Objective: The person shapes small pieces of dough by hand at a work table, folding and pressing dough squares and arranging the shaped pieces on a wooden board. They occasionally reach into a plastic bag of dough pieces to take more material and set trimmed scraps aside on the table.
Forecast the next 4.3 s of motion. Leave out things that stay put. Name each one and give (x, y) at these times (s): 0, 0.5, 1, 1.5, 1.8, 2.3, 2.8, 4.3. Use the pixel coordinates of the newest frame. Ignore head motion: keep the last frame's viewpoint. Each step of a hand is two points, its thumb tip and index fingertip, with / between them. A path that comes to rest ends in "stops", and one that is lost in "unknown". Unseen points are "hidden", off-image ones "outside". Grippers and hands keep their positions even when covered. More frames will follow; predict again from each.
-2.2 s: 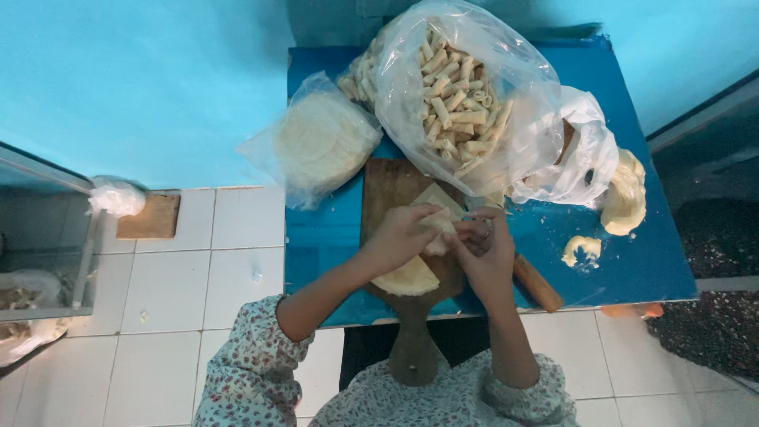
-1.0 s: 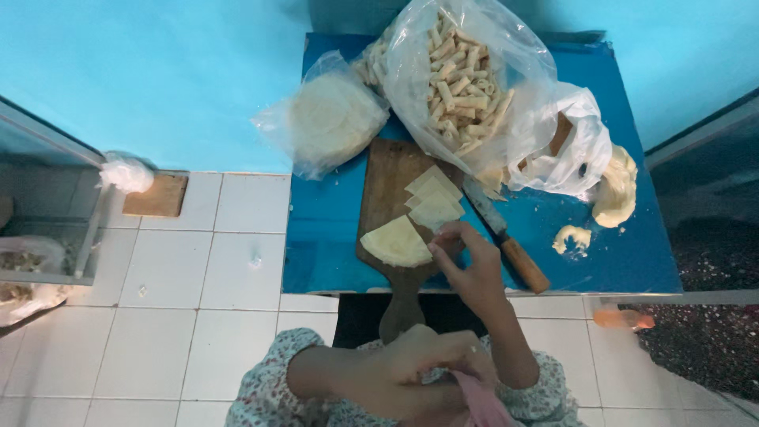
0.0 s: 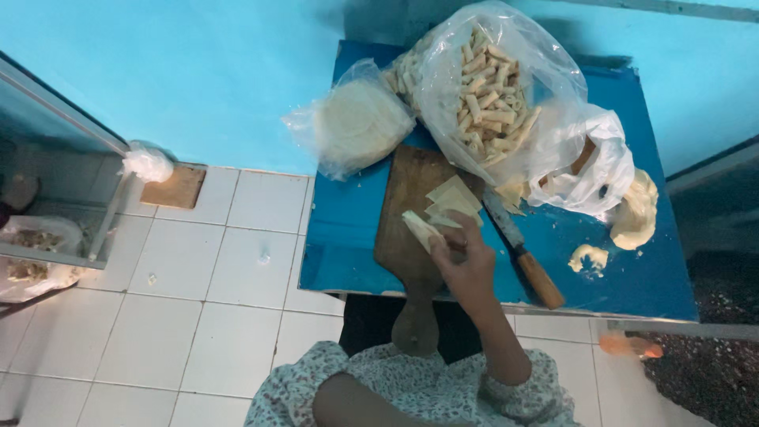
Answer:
stack of wedge-shaped dough wrappers: (421, 231) (421, 245) (431, 257) (427, 259) (407, 259) (382, 244) stops
thin dough wrapper: hidden hidden hidden hidden (451, 256) (452, 251) (460, 230) (453, 229)
right hand: (432, 241)/(446, 215) (427, 278)/(465, 249) (448, 278)/(475, 251) (445, 274)/(468, 245) (473, 256)/(492, 237) (456, 270)/(467, 261) (471, 239)/(494, 214) (460, 249)/(478, 219)

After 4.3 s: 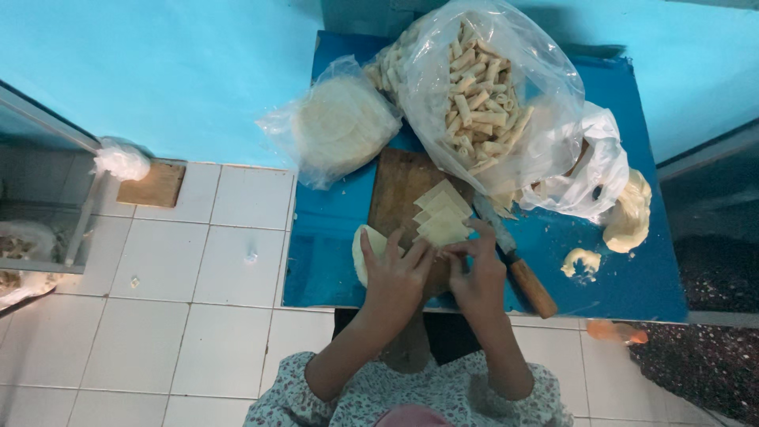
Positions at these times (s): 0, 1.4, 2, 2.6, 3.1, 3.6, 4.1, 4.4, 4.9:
stack of wedge-shaped dough wrappers: (368, 251) (368, 251) (380, 257) (378, 259) (373, 272) (368, 261) (368, 261) (368, 261) (377, 257)
thin dough wrapper: hidden hidden hidden hidden (383, 248) (372, 214) (451, 258) (442, 256) (442, 257)
left hand: (421, 270)/(429, 248) (425, 275)/(429, 251) (381, 296)/(372, 270) (377, 255)/(372, 252) (380, 233)/(375, 234) (374, 209)/(373, 211) (436, 265)/(438, 234) (422, 261)/(430, 238) (395, 283)/(390, 254)
right hand: (450, 254)/(468, 223) (462, 275)/(465, 250) (481, 265)/(498, 243) (396, 297)/(396, 275) (395, 263)/(400, 254) (420, 276)/(439, 249) (466, 265)/(488, 230) (452, 258)/(476, 228) (452, 273)/(474, 245)

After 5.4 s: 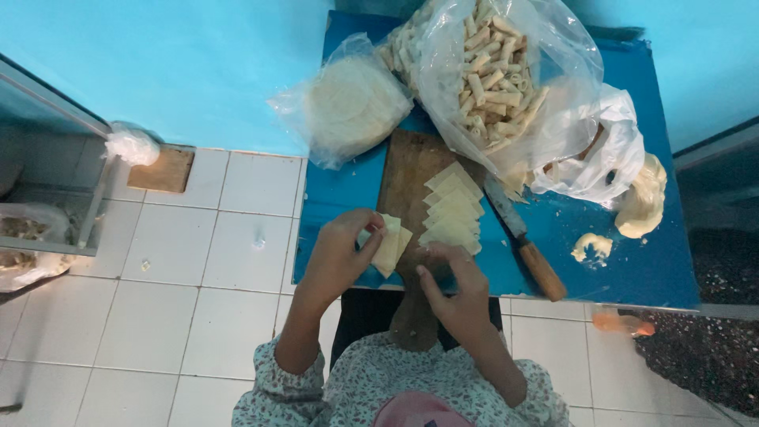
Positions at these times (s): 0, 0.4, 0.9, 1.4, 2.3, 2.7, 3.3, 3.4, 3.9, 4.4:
stack of wedge-shaped dough wrappers: (388, 246) (381, 243) (370, 232) stops
thin dough wrapper: hidden (363, 199) (459, 259) (450, 252) stops
left hand: (385, 233)/(380, 229) (363, 185)/(361, 183) (437, 260)/(438, 227) (433, 254)/(440, 215) (422, 248)/(423, 232) (422, 252)/(423, 235) (442, 277)/(440, 254) stops
right hand: (419, 268)/(426, 247) (399, 272)/(400, 239) (473, 270)/(487, 228) (465, 260)/(483, 235) (600, 280)/(595, 249) (600, 278)/(591, 261) (485, 255)/(453, 232) (481, 254)/(448, 231) (488, 249)/(453, 229) (492, 234)/(455, 216)

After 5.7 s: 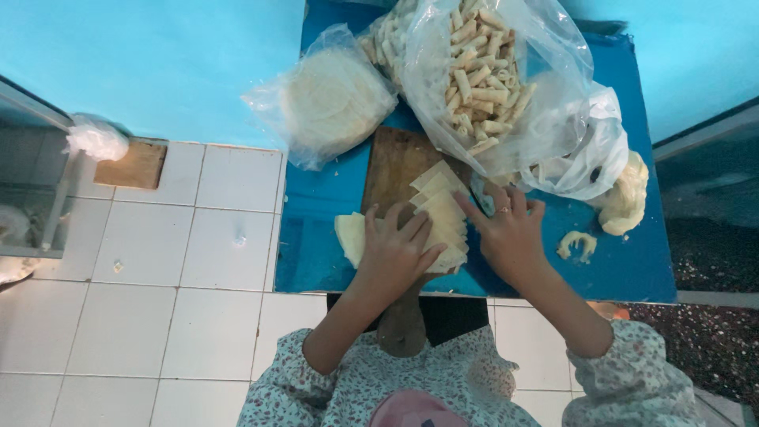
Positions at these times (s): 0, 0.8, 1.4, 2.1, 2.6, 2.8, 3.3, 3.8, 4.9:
small white plastic spoon: hidden hidden hidden hidden hidden hidden (571, 152) (581, 152) (458, 253)
left hand: (443, 248)/(427, 222) (444, 239)/(429, 207) (442, 238)/(429, 204) (440, 238)/(428, 206) (442, 241)/(428, 213) (432, 252)/(420, 226) (417, 265)/(401, 241) (413, 266)/(398, 243) (404, 257)/(398, 249)
right hand: (483, 223)/(457, 194) (479, 213)/(439, 179) (482, 201)/(443, 166) (490, 199)/(474, 165) (532, 167)/(554, 146) (577, 147)/(596, 125) (571, 153)/(592, 118) (597, 149)/(627, 123) (485, 261)/(496, 252)

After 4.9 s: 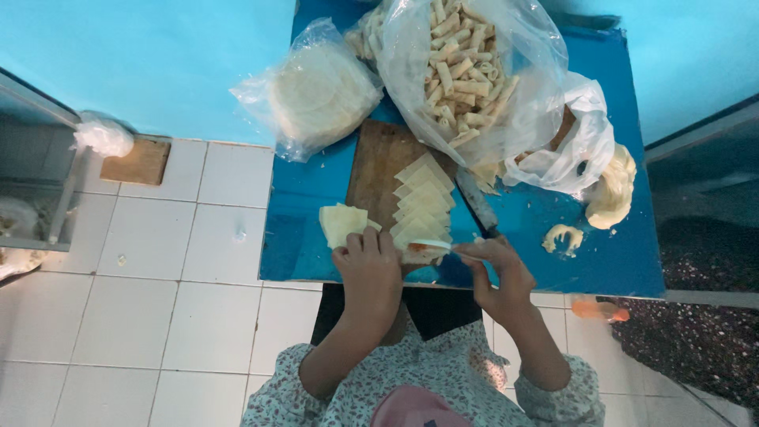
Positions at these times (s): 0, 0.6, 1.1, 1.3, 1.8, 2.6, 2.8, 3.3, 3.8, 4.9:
thin dough wrapper: (421, 246) (421, 246) (424, 246) (426, 247) (419, 246) (419, 251) (421, 249) (420, 244) (420, 239) (421, 230)
small white plastic spoon: (441, 246) (463, 230) (562, 145) stops
left hand: (391, 249)/(384, 242) (383, 254)/(384, 243) (407, 252)/(406, 242) (417, 259)/(417, 244) (413, 259)/(419, 240) (413, 272)/(412, 256) (412, 266)/(411, 253) (417, 264)/(412, 252) (410, 252)/(412, 244) (410, 242)/(412, 235)
right hand: (470, 254)/(479, 245) (501, 244)/(521, 235) (492, 222)/(515, 198) (439, 254)/(458, 231) (428, 260)/(442, 248) (432, 267)/(438, 247) (429, 265)/(439, 243) (428, 257)/(435, 241) (432, 250)/(438, 230) (435, 244)/(434, 214)

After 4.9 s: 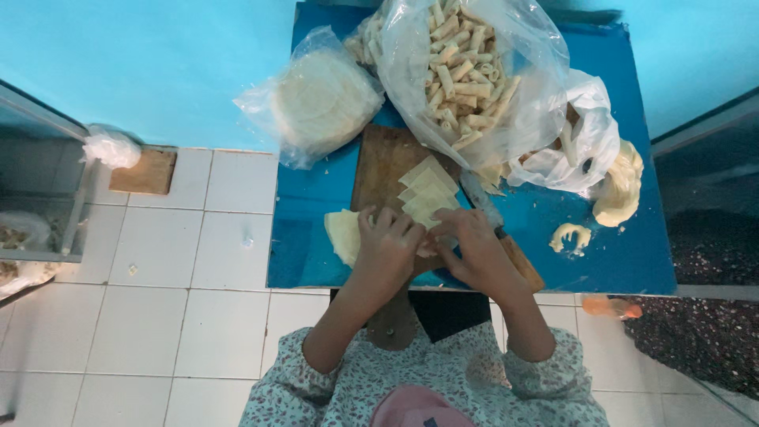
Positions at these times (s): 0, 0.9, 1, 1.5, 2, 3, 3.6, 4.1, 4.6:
white plastic bag of brown filling: (574, 135) (574, 135) (574, 135) (574, 135) (574, 135) (571, 132) (577, 132) (589, 123) (593, 120)
left hand: (416, 244)/(418, 237) (408, 240)/(410, 217) (405, 236)/(407, 217) (418, 237)/(406, 203) (413, 245)/(398, 217) (415, 243)/(406, 228) (416, 241)/(405, 223) (415, 241)/(404, 220) (411, 241)/(396, 225)
right hand: (441, 246)/(439, 216) (435, 247)/(433, 226) (434, 240)/(429, 222) (432, 240)/(445, 199) (581, 139)/(627, 116) (581, 118)/(635, 61) (608, 97)/(672, 30) (515, 165)/(555, 139) (554, 139)/(576, 111)

